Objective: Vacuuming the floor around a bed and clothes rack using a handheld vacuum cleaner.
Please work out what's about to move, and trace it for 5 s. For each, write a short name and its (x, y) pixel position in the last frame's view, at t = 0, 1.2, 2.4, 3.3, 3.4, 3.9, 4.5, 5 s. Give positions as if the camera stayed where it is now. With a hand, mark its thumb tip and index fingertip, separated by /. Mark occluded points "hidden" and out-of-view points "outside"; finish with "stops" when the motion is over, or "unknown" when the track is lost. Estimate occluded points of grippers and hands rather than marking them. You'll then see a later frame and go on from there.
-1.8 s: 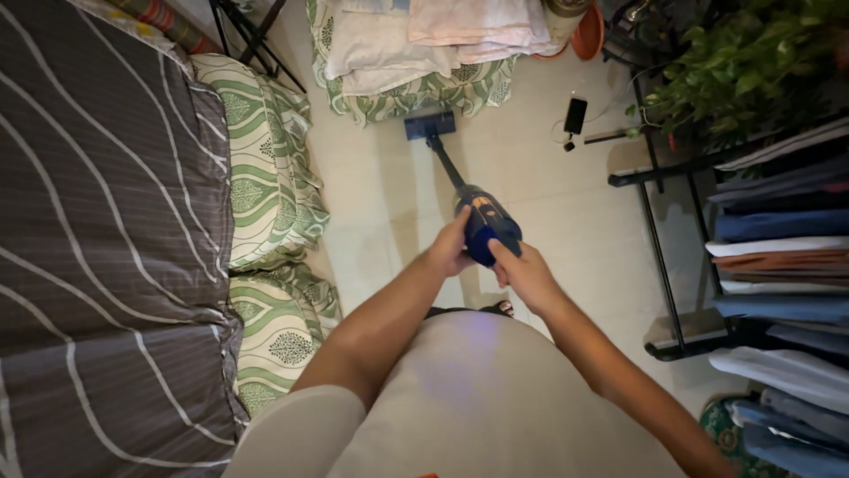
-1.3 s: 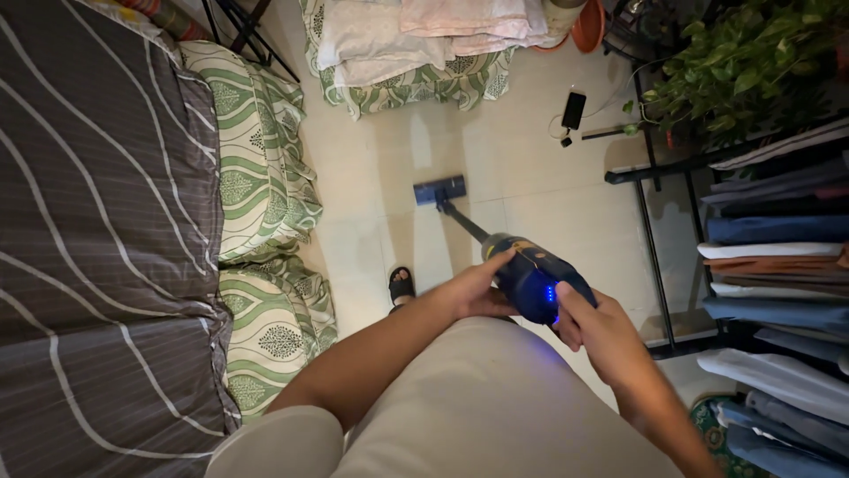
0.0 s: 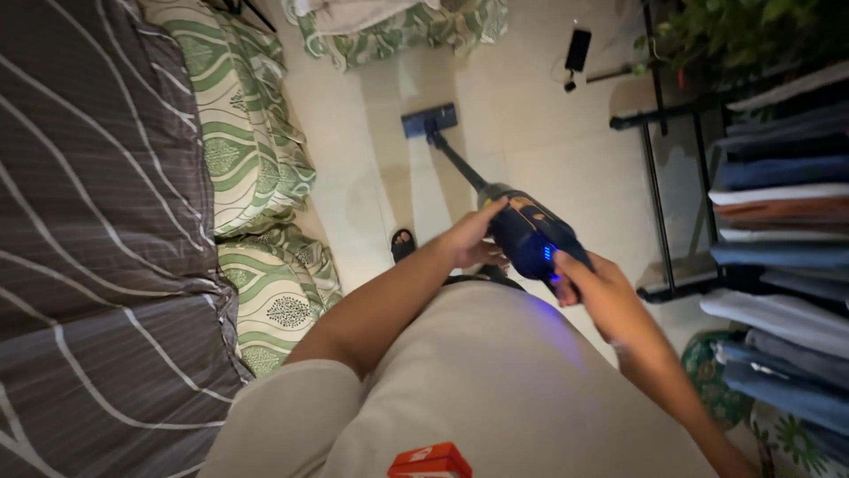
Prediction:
dark blue stick vacuum cleaner: (520, 223) (537, 192) (586, 212) (521, 176) (532, 179) (541, 178) (509, 180) (477, 212)
left hand: (502, 197)/(514, 216) (519, 166)/(525, 180) (571, 184)/(561, 194) (505, 149)/(511, 156) (514, 156)/(521, 163) (519, 160)/(531, 166) (478, 161)/(500, 166) (454, 205)/(477, 203)
right hand: (563, 254)/(562, 278) (565, 223)/(562, 237) (639, 252)/(644, 265) (546, 203)/(555, 217) (561, 207)/(570, 223) (574, 206)/(587, 223) (533, 217)/(543, 227) (519, 248)/(537, 254)

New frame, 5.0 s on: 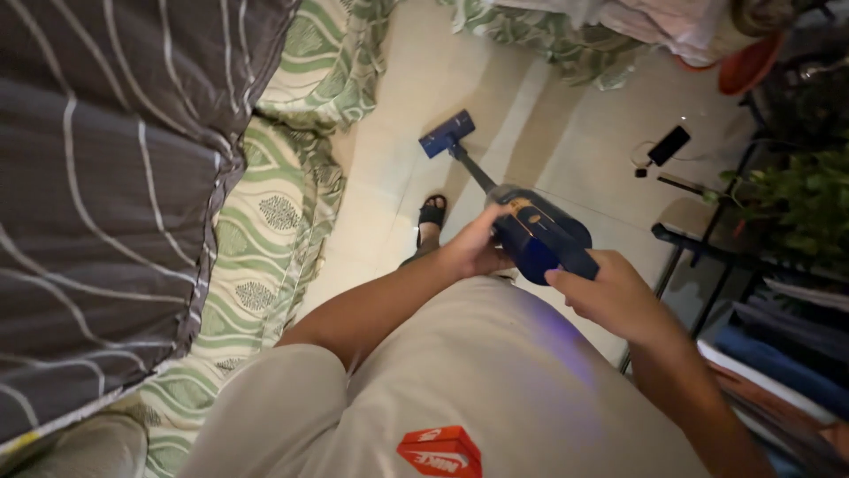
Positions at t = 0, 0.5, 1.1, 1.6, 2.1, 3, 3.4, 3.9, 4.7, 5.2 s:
dark blue stick vacuum cleaner: (528, 224) (460, 173) (449, 144) (504, 231) (523, 228) (524, 195) (555, 241) (560, 221) (543, 203) (585, 285)
left hand: (509, 206)/(524, 218) (439, 159)/(463, 168) (430, 142)/(460, 145) (497, 206)/(511, 224) (521, 198)/(525, 216) (528, 167)/(531, 179) (554, 206)/(553, 230) (562, 189)/(569, 205) (541, 178)/(535, 187) (578, 254)/(572, 274)
right hand: (553, 276)/(563, 291) (480, 225)/(497, 237) (464, 205)/(483, 207) (534, 265)/(535, 300) (561, 257)/(548, 290) (558, 225)/(547, 257) (602, 271)/(594, 295) (581, 255)/(571, 276) (543, 241)/(538, 263) (626, 327)/(611, 358)

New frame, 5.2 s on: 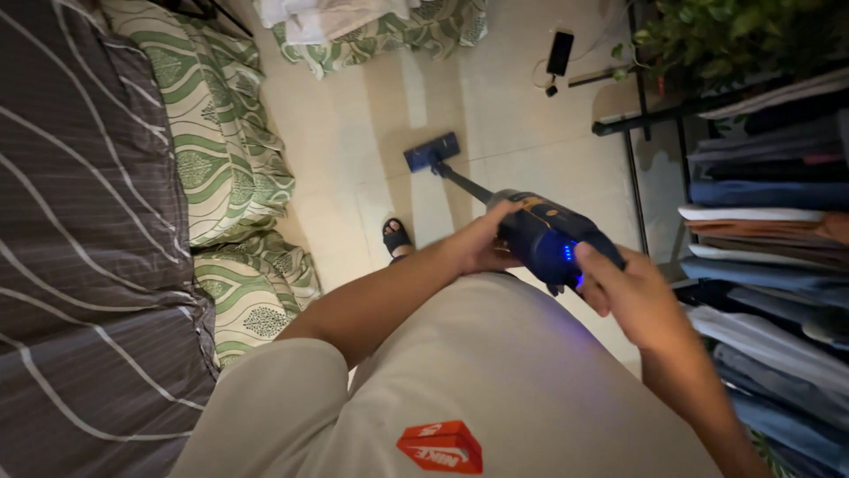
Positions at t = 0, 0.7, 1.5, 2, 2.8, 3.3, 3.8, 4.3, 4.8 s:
dark blue stick vacuum cleaner: (537, 230) (540, 210) (494, 181) (536, 223) (437, 155) (430, 137) (422, 139) (415, 147) (387, 159)
left hand: (519, 204)/(531, 220) (525, 184)/(536, 194) (483, 158)/(498, 167) (525, 196)/(546, 215) (424, 138)/(442, 149) (417, 114)/(431, 124) (405, 120)/(423, 128) (396, 131)/(413, 140) (366, 145)/(393, 149)
right hand: (583, 251)/(589, 285) (578, 235)/(573, 258) (507, 213)/(511, 237) (570, 249)/(574, 279) (440, 186)/(443, 209) (434, 164)/(439, 190) (422, 178)/(432, 194) (418, 197)/(429, 207) (399, 214)/(417, 221)

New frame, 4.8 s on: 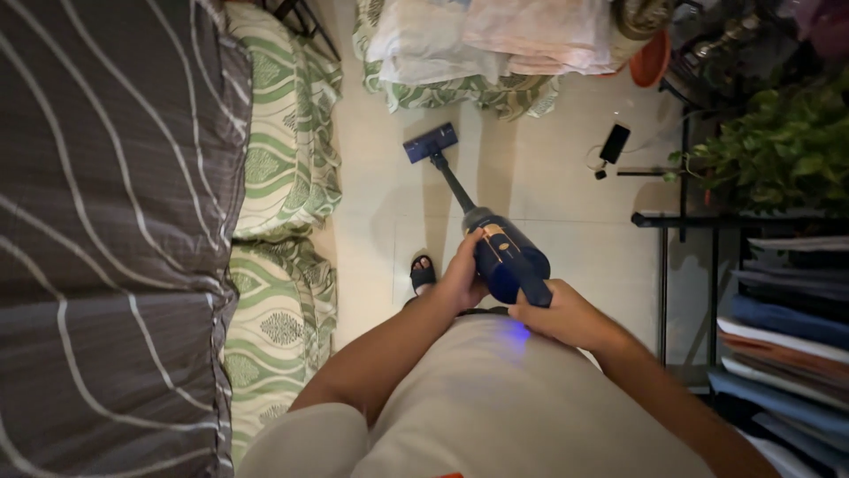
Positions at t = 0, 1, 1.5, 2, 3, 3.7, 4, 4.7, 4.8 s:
dark blue stick vacuum cleaner: (501, 250) (434, 230) (404, 241) (459, 269) (656, 366) (640, 251) (636, 203) (602, 178) (597, 169)
left hand: (479, 228)/(497, 235) (413, 220)/(440, 217) (386, 242)/(415, 232) (438, 255)/(471, 260) (646, 332)/(656, 355) (626, 224)/(633, 238) (629, 180)/(632, 193) (604, 150)/(594, 154) (599, 142)/(589, 149)
right hand: (514, 310)/(530, 321) (449, 285)/(464, 287) (442, 308)/(464, 296) (482, 328)/(509, 339) (688, 424)/(688, 458) (657, 292)/(653, 317) (652, 237)/(653, 263) (617, 205)/(614, 229) (607, 196)/(604, 219)

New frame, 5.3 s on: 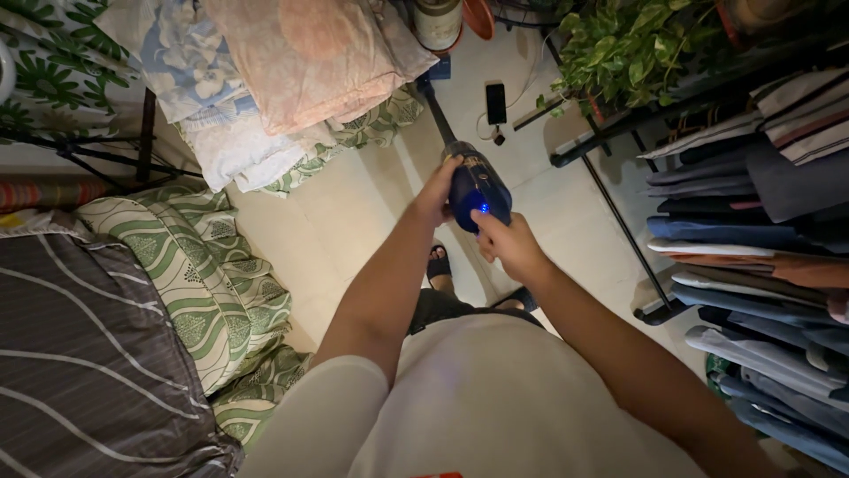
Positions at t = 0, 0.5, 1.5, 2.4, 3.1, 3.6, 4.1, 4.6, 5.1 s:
dark blue stick vacuum cleaner: (472, 182) (467, 181) (478, 192) (532, 276) (661, 342) (685, 313) (698, 299) (707, 305) (724, 322)
left hand: (461, 156)/(466, 161) (451, 158)/(468, 170) (460, 169)/(472, 175) (506, 252)/(520, 269) (623, 307)/(632, 319) (637, 287)/(653, 299) (648, 273)/(669, 290) (649, 273)/(669, 288) (654, 285)/(692, 296)
right hand: (479, 214)/(488, 239) (462, 216)/(470, 239) (480, 228)/(491, 252) (552, 333)/(576, 366) (722, 394)/(726, 426) (747, 372)/(760, 398) (764, 345)/(779, 372) (781, 360)/(784, 378) (799, 386)/(788, 382)

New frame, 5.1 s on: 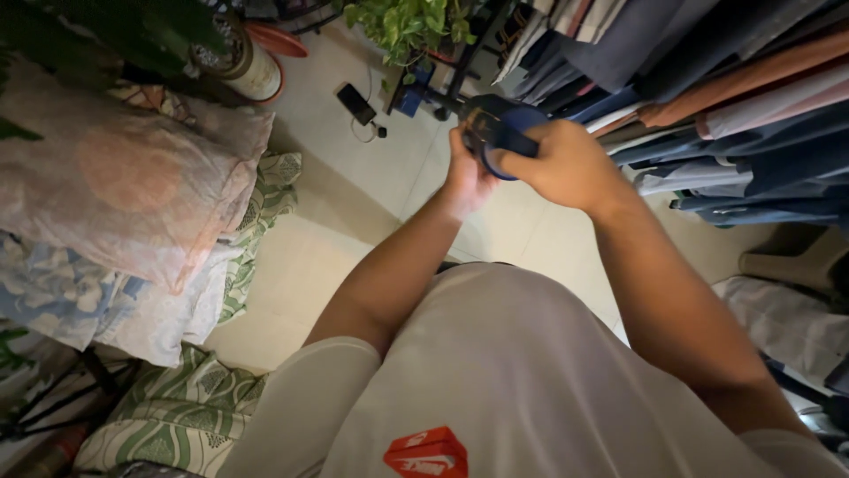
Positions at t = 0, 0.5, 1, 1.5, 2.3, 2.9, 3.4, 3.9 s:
dark blue stick vacuum cleaner: (492, 130) (489, 136) (481, 149) (460, 184) (459, 185) (460, 194) (471, 204) (425, 247)
left hand: (458, 122)/(501, 119) (452, 130)/(491, 125) (447, 146)/(487, 138) (425, 179)/(470, 175) (424, 174)/(474, 173) (428, 182)/(475, 184) (444, 192)/(489, 197) (407, 229)/(455, 230)
right hand: (499, 160)/(521, 162) (502, 167)/(528, 170) (488, 183)/(510, 187) (448, 245)/(469, 240) (435, 253)/(476, 255) (438, 254)/(475, 262) (444, 267)/(471, 270) (398, 321)/(427, 314)

